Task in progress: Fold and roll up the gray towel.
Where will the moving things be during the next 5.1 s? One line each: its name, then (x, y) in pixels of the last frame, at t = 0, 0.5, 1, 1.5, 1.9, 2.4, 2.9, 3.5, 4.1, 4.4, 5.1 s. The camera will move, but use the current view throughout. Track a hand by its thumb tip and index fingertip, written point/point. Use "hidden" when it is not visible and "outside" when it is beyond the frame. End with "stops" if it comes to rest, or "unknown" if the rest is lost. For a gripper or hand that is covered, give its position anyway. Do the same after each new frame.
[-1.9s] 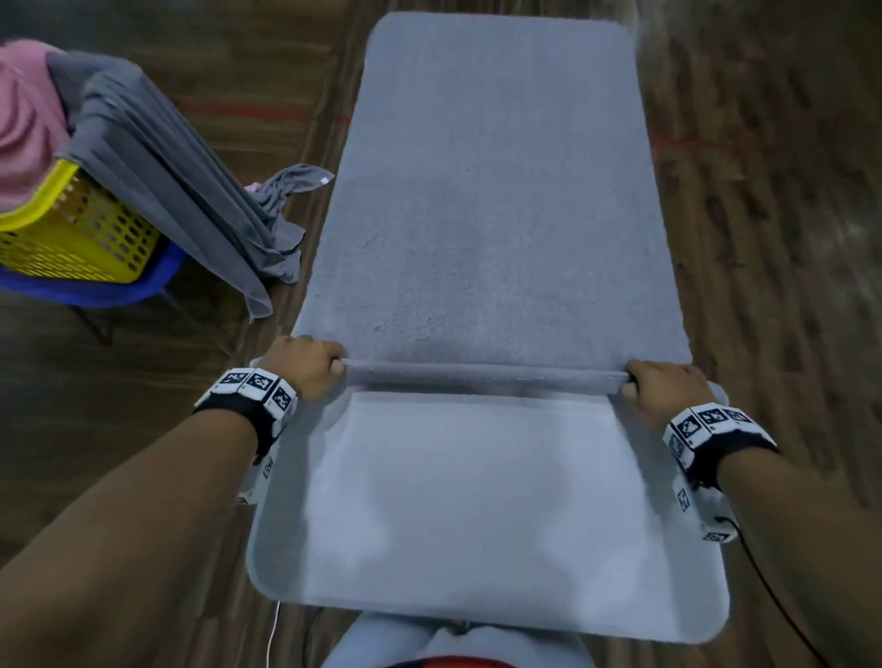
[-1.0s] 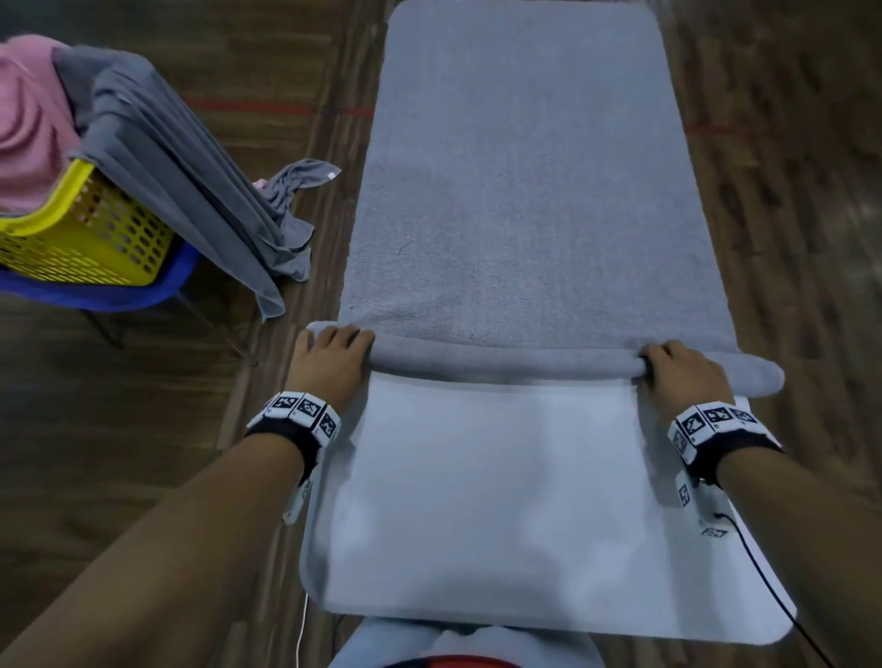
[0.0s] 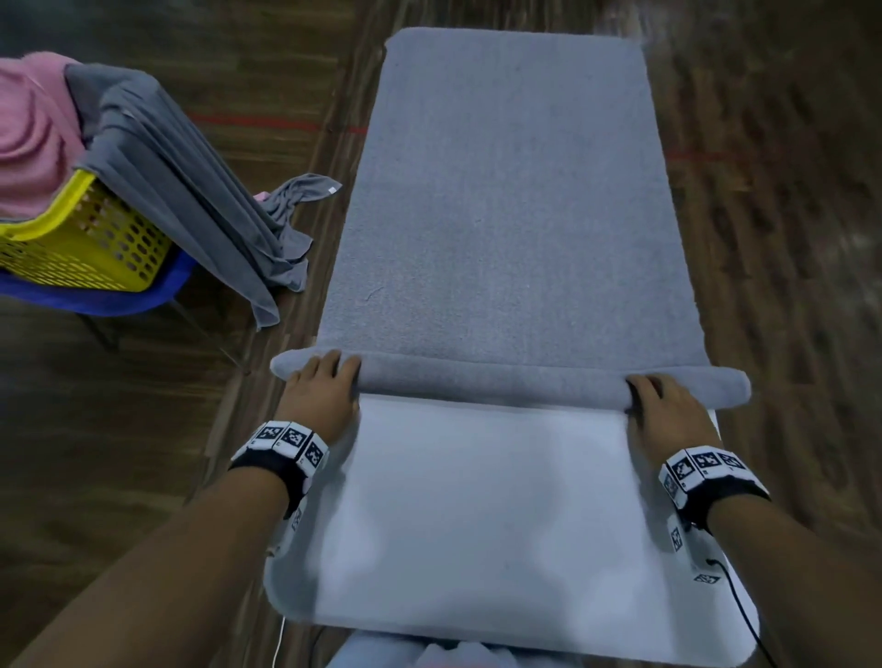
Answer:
gray towel: (513, 213) (525, 215) (523, 219) (519, 212) (515, 224) (512, 235) (510, 248) (509, 266) (508, 271) stops
left hand: (352, 394)/(352, 359) (352, 354)/(345, 345) (368, 368)/(368, 335) (356, 352)/(345, 354) (379, 411)/(375, 382) (370, 374)/(364, 373) (370, 408)/(384, 375) (387, 420)/(383, 395) (376, 433)/(388, 395) (376, 410)/(388, 386) (366, 410)/(376, 384)
right hand: (638, 414)/(635, 385) (652, 389)/(652, 380) (626, 421)/(637, 379) (634, 376)/(638, 375) (602, 419)/(613, 389) (604, 393)/(611, 396) (585, 429)/(593, 395) (586, 434)/(602, 409) (598, 407)/(604, 384) (593, 412)/(593, 391) (588, 405)/(576, 378)

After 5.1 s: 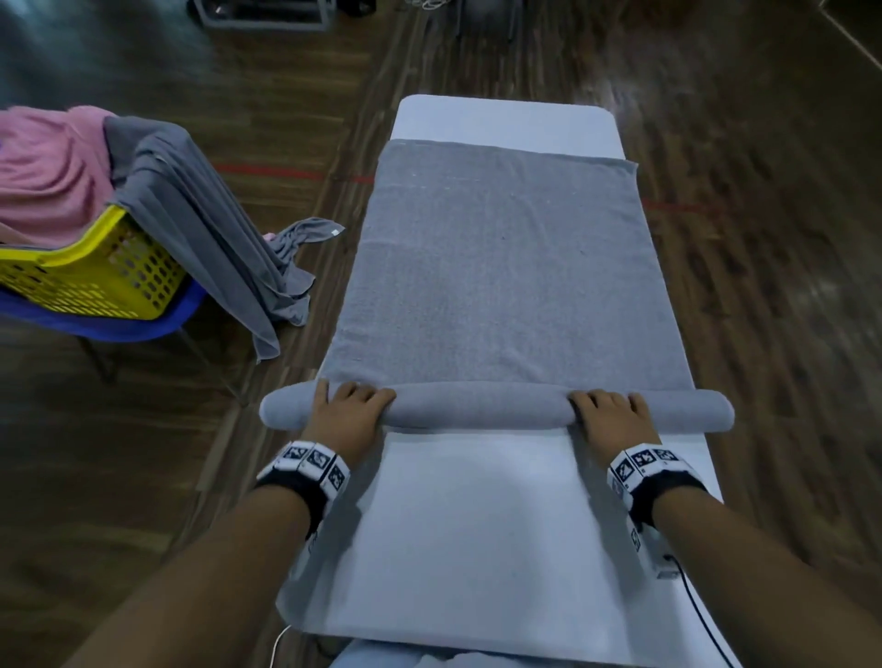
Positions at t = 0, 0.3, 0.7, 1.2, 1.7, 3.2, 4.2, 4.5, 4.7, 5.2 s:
gray towel: (506, 296) (505, 309) (507, 317) (512, 318) (514, 326) (499, 333) (501, 332) (501, 338) (502, 342) (496, 348)
left hand: (376, 421)/(386, 398) (383, 399)/(391, 374) (376, 437)/(385, 418) (384, 442)/(391, 404) (384, 411)/(395, 388) (378, 404)/(382, 393) (382, 413)/(393, 382) (390, 374)/(392, 356) (378, 406)/(382, 386) (376, 371)/(383, 347)
right hand: (584, 416)/(572, 392) (585, 418)/(586, 405) (594, 438)/(592, 420) (596, 453)/(603, 413) (610, 412)/(613, 410) (584, 417)/(582, 408) (579, 434)/(582, 394) (592, 396)/(592, 372) (611, 421)/(606, 395) (606, 391)/(605, 364)

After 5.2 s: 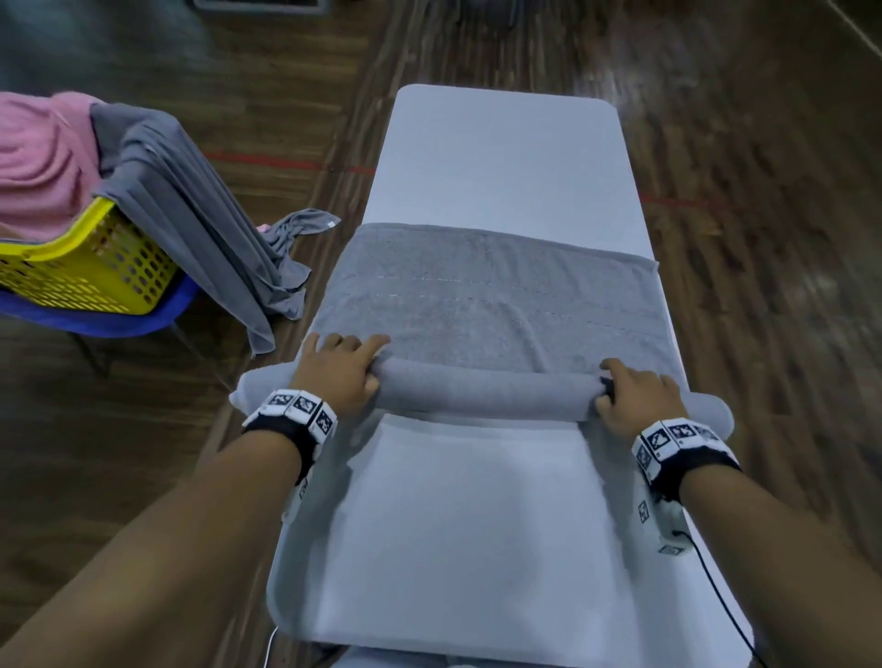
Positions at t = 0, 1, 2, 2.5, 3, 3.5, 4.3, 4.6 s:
gray towel: (493, 351) (496, 387) (494, 368) (491, 370) (486, 379) (478, 388) (479, 388) (478, 363)
left hand: (371, 375)/(378, 349) (368, 457)/(376, 411) (370, 366)/(380, 342) (379, 376)/(377, 366) (367, 405)/(376, 375) (381, 446)/(379, 398) (360, 399)/(368, 367) (355, 346)/(358, 322)
right hand: (604, 395)/(604, 368) (576, 456)/(589, 432) (581, 395)/(587, 373) (578, 393)/(589, 387) (570, 418)/(578, 384) (553, 440)/(575, 396) (580, 424)/(581, 386) (618, 371)/(623, 353)

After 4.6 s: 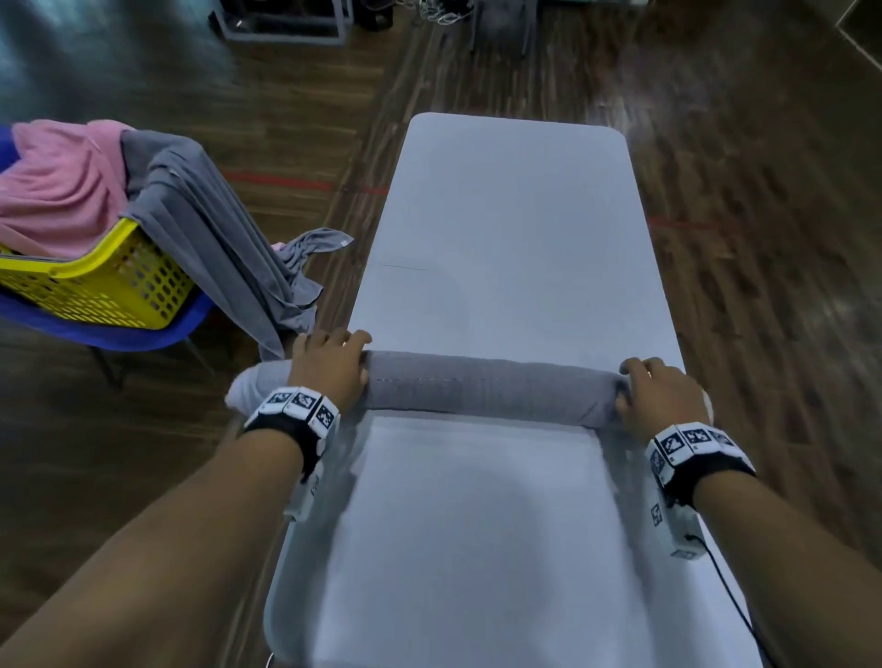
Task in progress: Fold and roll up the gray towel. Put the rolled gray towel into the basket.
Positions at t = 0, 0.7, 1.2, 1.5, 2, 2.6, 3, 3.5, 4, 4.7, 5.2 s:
gray towel: (482, 387) (488, 382) (475, 387) (451, 389) (531, 61) hidden outside outside outside outside outside
left hand: (361, 368)/(365, 344) (323, 351)/(294, 387) (309, 342)/(321, 356) (269, 244)/(315, 259) outside (401, 183)/(292, 41) unknown
right hand: (624, 399)/(629, 380) (633, 367)/(628, 418) (608, 386)/(605, 412) (593, 333)/(603, 327) (535, 124)/(515, 84) (452, 196)/(427, 65) (219, 431)/(213, 380) outside outside outside (32, 182)/(62, 186)

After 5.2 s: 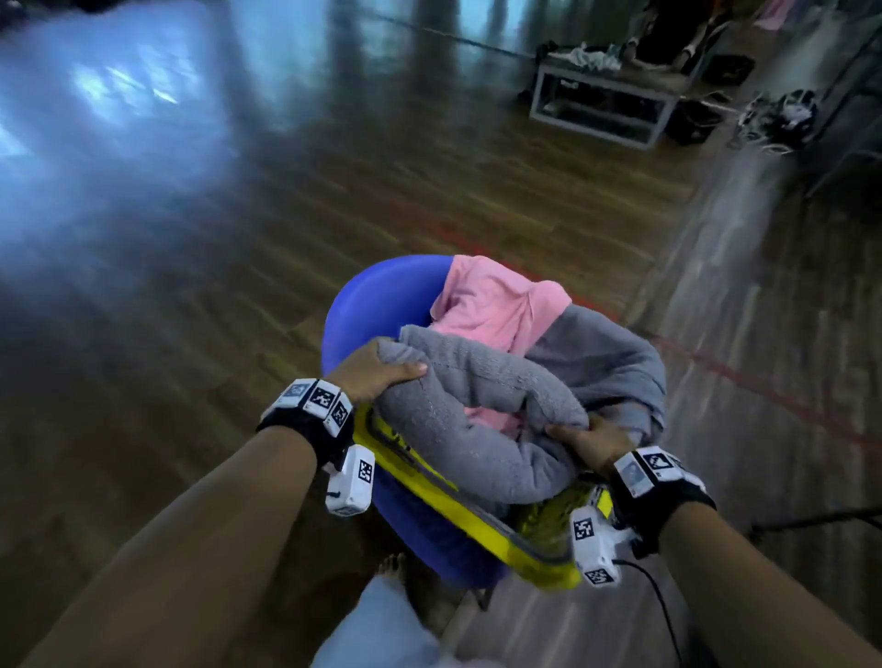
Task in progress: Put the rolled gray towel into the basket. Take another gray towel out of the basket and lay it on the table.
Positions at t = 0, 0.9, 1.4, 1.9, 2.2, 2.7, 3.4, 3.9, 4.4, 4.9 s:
gray towel: (475, 427) (486, 459) (469, 482) (471, 499) (481, 489) (495, 480) (488, 468) stops
gray towel: (627, 393) (627, 393) (627, 393) (627, 393) (611, 422) (627, 420) (562, 379) (662, 317) (857, 377) outside
left hand: (430, 369)/(429, 364) (468, 406)/(474, 394) (473, 421)/(477, 421) (455, 468)/(451, 458) (466, 464)/(452, 450) (473, 464)/(452, 445) (530, 348)/(531, 342) (700, 176)/(680, 162) outside outside
right hand: (543, 427)/(555, 424) (520, 452)/(523, 435) (501, 460)/(511, 432) (490, 476)/(490, 467) (499, 433)/(501, 432) (528, 429)/(540, 438) (564, 353)/(573, 349) (733, 247)/(755, 254) outside outside

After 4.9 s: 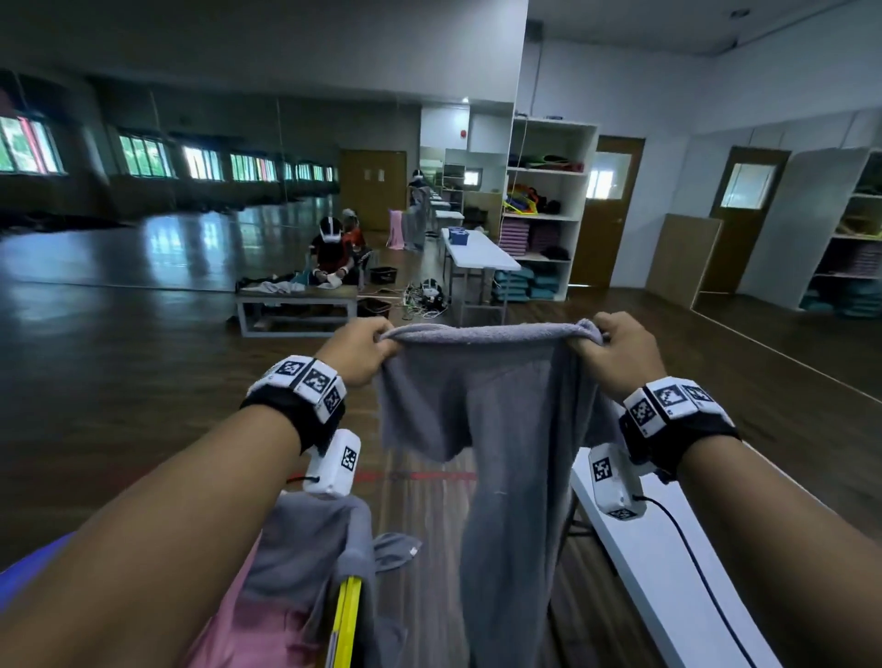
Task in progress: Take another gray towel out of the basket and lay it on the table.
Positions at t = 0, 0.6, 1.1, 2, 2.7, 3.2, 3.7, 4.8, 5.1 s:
gray towel: (517, 468) (450, 469) (474, 451) (498, 488) (502, 524) (476, 543) (451, 485) (555, 338) (596, 345)
left hand: (400, 345)/(395, 351) (447, 309)/(440, 304) (373, 292)/(368, 309) (530, 363)/(524, 360) (479, 343)/(486, 350) (385, 466)/(382, 465) (386, 383)/(380, 393) (564, 232)/(567, 242) (622, 255)/(614, 277)
right hand: (573, 335)/(589, 352) (483, 322)/(490, 335) (528, 310)/(538, 329) (525, 310)/(542, 333) (648, 458)/(646, 455) (606, 401)/(604, 400) (572, 366)/(572, 375) (641, 225)/(631, 245) (732, 236)/(727, 242)

